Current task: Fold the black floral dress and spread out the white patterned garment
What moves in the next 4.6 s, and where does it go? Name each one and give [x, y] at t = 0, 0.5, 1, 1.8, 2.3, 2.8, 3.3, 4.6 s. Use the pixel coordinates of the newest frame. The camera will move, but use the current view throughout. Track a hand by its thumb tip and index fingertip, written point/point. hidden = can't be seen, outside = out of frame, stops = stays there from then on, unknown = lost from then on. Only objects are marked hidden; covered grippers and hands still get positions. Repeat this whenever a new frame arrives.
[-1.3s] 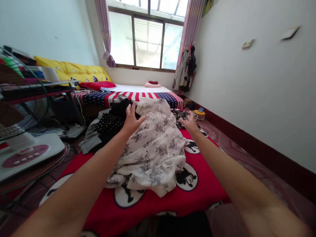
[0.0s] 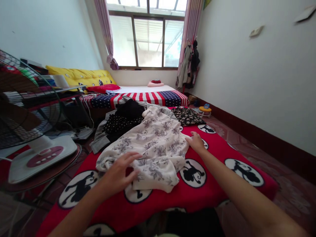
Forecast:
white floral patterned garment: [152, 145] [154, 148] [161, 160] [170, 165] [170, 165] [157, 158] [157, 160] [150, 161]
left hand: [135, 169]/[142, 156] [158, 170]/[157, 174] [123, 140]/[125, 138] [154, 187]/[152, 187] [147, 176]/[153, 158] [104, 128]/[103, 121] [117, 172]/[127, 166] [141, 146]/[145, 147]
right hand: [186, 138]/[189, 132] [200, 140]/[198, 138] [192, 148]/[190, 148] [190, 147]/[188, 148] [190, 147]/[188, 148] [190, 147]/[189, 148] [190, 147]/[188, 148] [166, 128]/[168, 120]

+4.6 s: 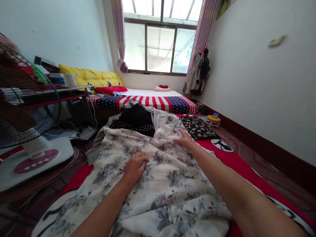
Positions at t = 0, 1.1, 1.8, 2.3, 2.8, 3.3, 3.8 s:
white floral patterned garment: [153, 181] [160, 183] [157, 185] [156, 189] [157, 188] [158, 187] [164, 175]
left hand: [145, 161]/[149, 162] [149, 162]/[149, 151] [149, 154]/[148, 146] [145, 152]/[144, 142] [128, 203]/[137, 188] outside/[180, 229] [159, 155]/[159, 157]

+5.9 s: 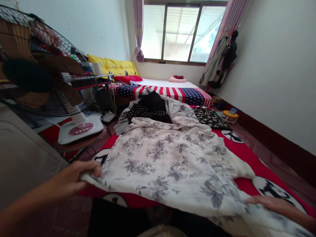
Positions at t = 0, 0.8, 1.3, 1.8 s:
white floral patterned garment: [167, 165] [167, 148] [171, 146] [168, 145]
left hand: [103, 177]/[102, 175] [129, 134]/[126, 132] [135, 141]/[135, 134] [155, 161]/[161, 164]

